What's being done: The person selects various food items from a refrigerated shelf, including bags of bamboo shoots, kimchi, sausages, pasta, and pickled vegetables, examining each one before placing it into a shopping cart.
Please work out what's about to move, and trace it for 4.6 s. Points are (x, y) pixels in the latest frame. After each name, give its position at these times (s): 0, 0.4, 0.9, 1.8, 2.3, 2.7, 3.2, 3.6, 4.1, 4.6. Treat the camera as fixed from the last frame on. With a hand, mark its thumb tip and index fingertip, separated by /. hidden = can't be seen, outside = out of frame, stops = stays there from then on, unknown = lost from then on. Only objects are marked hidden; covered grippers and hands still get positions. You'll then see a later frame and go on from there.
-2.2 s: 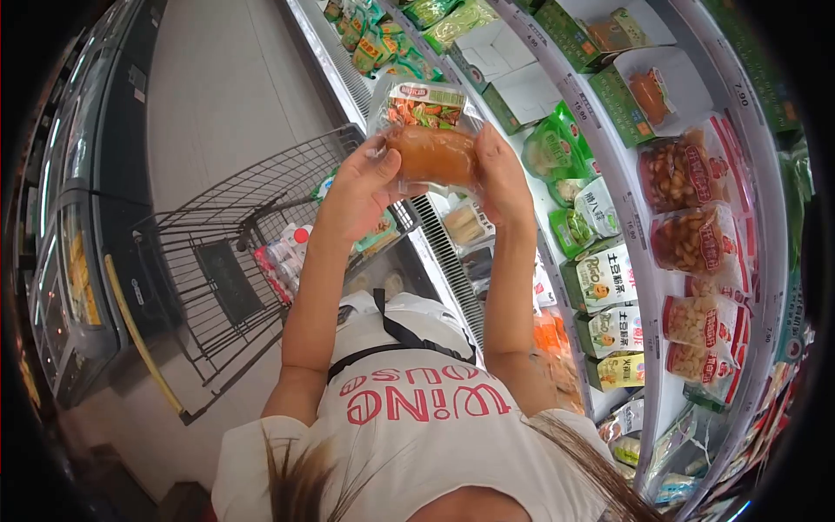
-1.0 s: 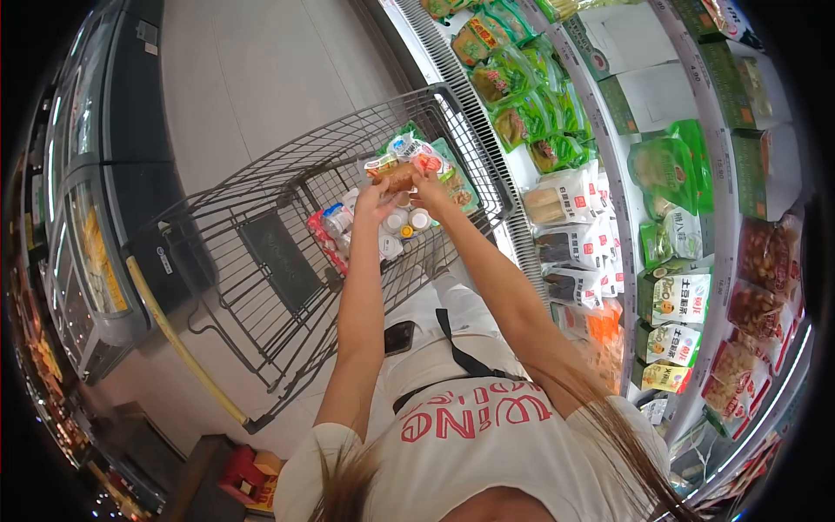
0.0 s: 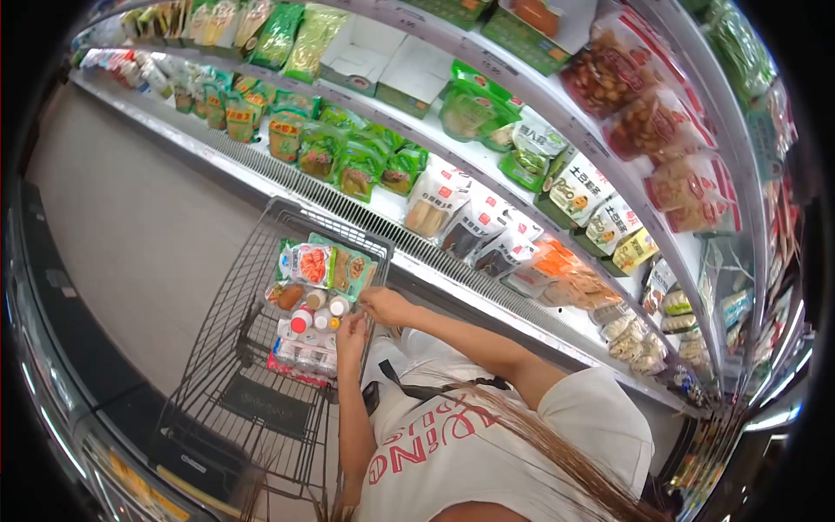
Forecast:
wire shopping cart with yellow handle: (277, 359) (277, 359) (277, 359) (277, 359) (277, 359) (277, 359) (277, 359) (277, 359) (277, 359) (266, 386)
red-trimmed bag of brown pickled garlic: (656, 127) (656, 127) (654, 128) (672, 192) (576, 263) (484, 281) (282, 307) (281, 269) (290, 269) (290, 269)
left hand: (362, 320)/(364, 315) (449, 256)/(447, 248) (628, 140)/(620, 106) (643, 226)/(632, 187) (556, 305)/(525, 273) (505, 333)/(447, 300) (286, 319)/(274, 322) (275, 284)/(266, 284) (342, 330)/(342, 335) (376, 362)/(374, 368)
right hand: (366, 308)/(364, 302) (463, 254)/(462, 244) (651, 159)/(660, 153) (674, 225)/(670, 208) (598, 265)/(584, 265) (521, 262)/(507, 272) (338, 318)/(342, 315) (319, 298)/(319, 293) (355, 330)/(356, 326) (370, 354)/(368, 348)

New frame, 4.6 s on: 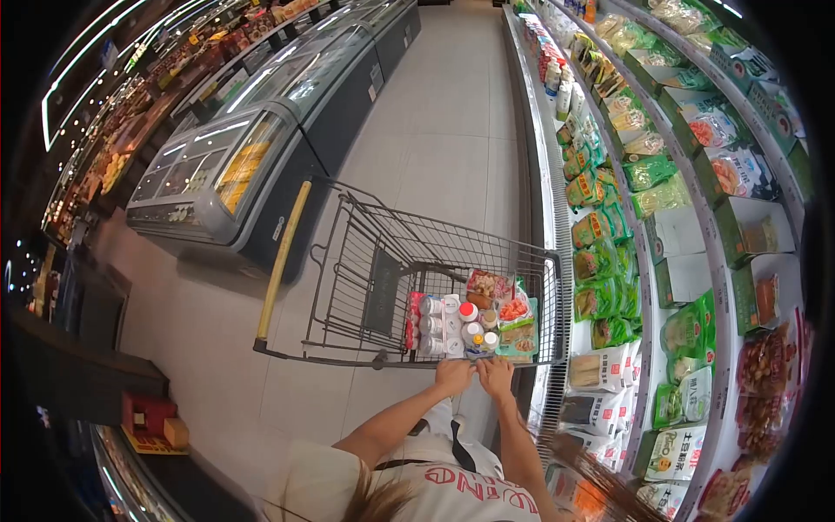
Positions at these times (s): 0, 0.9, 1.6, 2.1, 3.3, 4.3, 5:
wire shopping cart with yellow handle: (415, 290) (423, 367) (414, 406) (386, 420) stops
red-trimmed bag of white pickled garlic: (724, 493) (724, 493) (724, 493) (730, 490) outside (485, 490) (490, 411)
left hand: (474, 370)/(466, 372) (447, 448)/(437, 444) (426, 485)/(421, 477) (699, 498)/(720, 475) outside (453, 509)/(452, 486) (482, 409)/(483, 401)
right hand: (479, 364)/(481, 362) (451, 443)/(455, 444) (491, 493)/(494, 488) unknown

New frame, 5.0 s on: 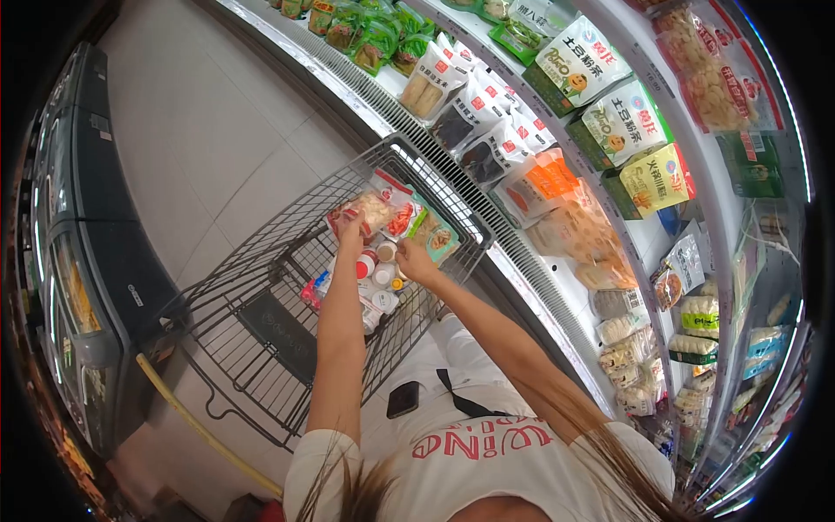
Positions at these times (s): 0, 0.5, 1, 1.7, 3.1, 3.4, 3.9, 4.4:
wire shopping cart with yellow handle: (313, 294) (345, 281) (384, 294) (425, 381) (533, 485) (548, 485) (572, 491) (578, 505)
red-trimmed bag of white pickled garlic: (374, 206) (436, 286) stops
left hand: (363, 210)/(360, 206) (433, 312)/(431, 311) (446, 330)/(441, 327) (490, 372)/(483, 368) (562, 454)/(549, 456) (566, 456)/(552, 457) (577, 465)/(566, 466) (583, 474)/(572, 475)
right hand: (396, 254)/(398, 243) (433, 306)/(440, 305) (447, 331)/(448, 325) (497, 372)/(491, 369) (564, 441)/(564, 437) (569, 447)/(570, 442) (578, 455)/(580, 450) (584, 464)/(584, 459)

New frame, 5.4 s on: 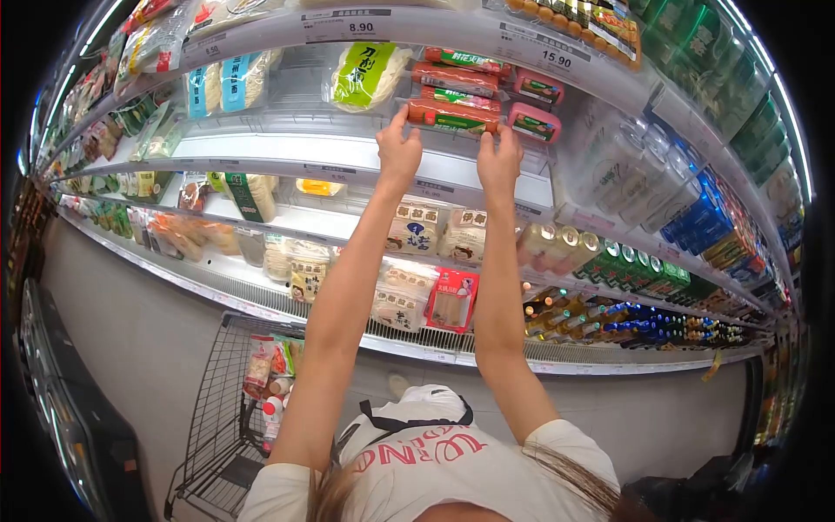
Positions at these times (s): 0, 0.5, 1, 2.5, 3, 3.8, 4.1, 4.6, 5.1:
long red ham sausage with green label: (453, 119) (360, 221) (279, 334) (283, 372) (278, 356) stops
small pink luncheon meat pack: (534, 123) (534, 123) (534, 123) (534, 123) (534, 123) (534, 123) (526, 130) (318, 318) (259, 372)
left hand: (420, 134)/(407, 106) (302, 247)/(279, 229) (244, 379)/(232, 366) (271, 385)/(270, 381) (359, 259)/(362, 244) (516, 140)/(514, 113) (503, 144)/(498, 118) (297, 331)/(291, 315) (254, 392)/(245, 380)
right hand: (485, 137)/(501, 128) (405, 218)/(417, 197) (296, 297)/(292, 297) (280, 371)/(283, 372) (435, 170)/(447, 157) (557, 132)/(563, 123) (553, 144)/(561, 136) (343, 295)/(339, 293) (264, 341)/(262, 346)

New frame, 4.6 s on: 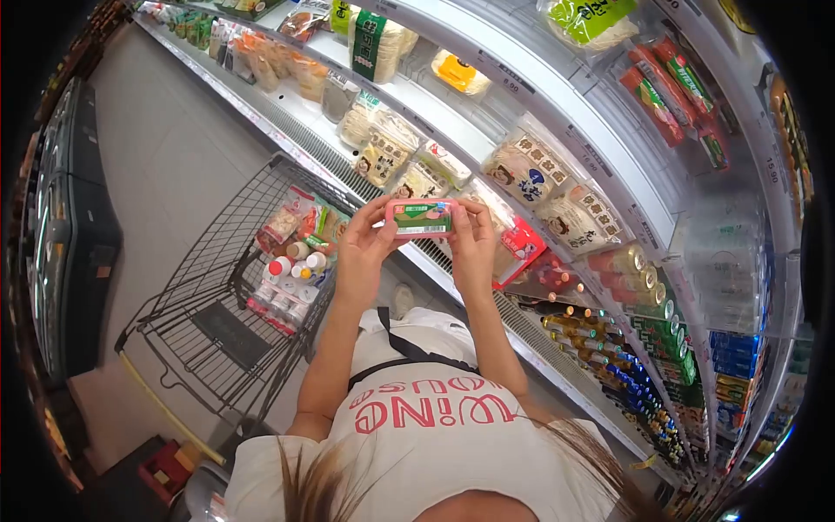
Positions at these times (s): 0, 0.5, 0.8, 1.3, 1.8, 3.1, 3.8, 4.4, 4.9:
small pink luncheon meat pack: (421, 218) (319, 241) (308, 265) (319, 241) (333, 212) stops
left hand: (391, 222)/(390, 198) (294, 266)/(286, 246) (287, 270)/(287, 271) (318, 237)/(315, 231) (325, 288)/(321, 281) (321, 282)/(315, 277) unknown
right hand: (463, 209)/(456, 203) (334, 211)/(326, 215) (312, 246)/(320, 249) (322, 244)/(331, 244) (325, 272)/(328, 263) (315, 243)/(317, 230) unknown

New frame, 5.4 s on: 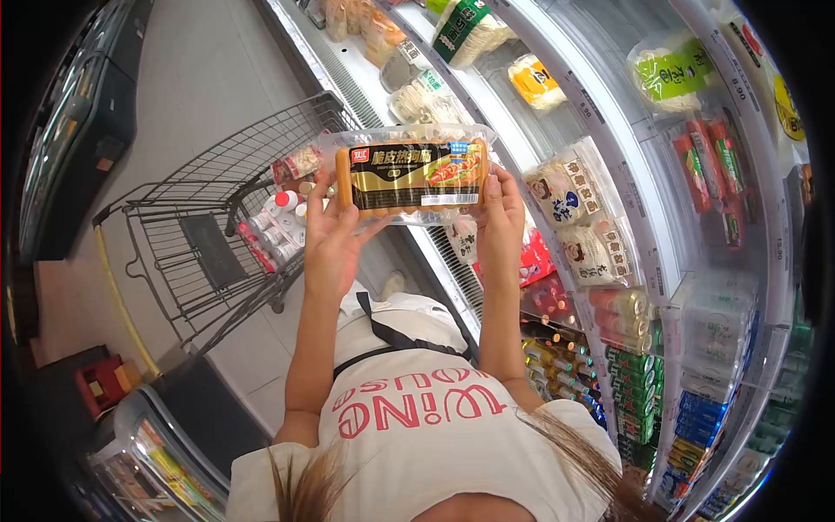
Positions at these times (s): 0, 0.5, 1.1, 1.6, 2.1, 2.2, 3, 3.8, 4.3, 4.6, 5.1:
wire shopping cart with yellow handle: (224, 228) (224, 228) (224, 228) (224, 228) (224, 228) (246, 203) (222, 164) (202, 113) (203, 83) (205, 72) (240, 23)
black and gold hot dog pack: (412, 174) (306, 194) (244, 196) (245, 189) (251, 136) stops
left hand: (360, 202)/(347, 170) (268, 214)/(267, 204) (227, 212)/(222, 209) (236, 205)/(233, 199) (285, 260)/(285, 251) (287, 260)/(285, 255) (254, 213)/(251, 217) (225, 111)/(225, 114) (227, 67)/(227, 71) (228, 59)/(227, 65) outside
right hand: (500, 175)/(486, 164) (332, 177)/(338, 179) (258, 185)/(262, 187) (258, 190)/(262, 185) (295, 256)/(298, 242) (297, 253)/(302, 244) (262, 207)/(270, 201) (236, 112)/(243, 110) (235, 70)/(241, 69) (236, 62)/(242, 61) (252, 10)/(256, 14)

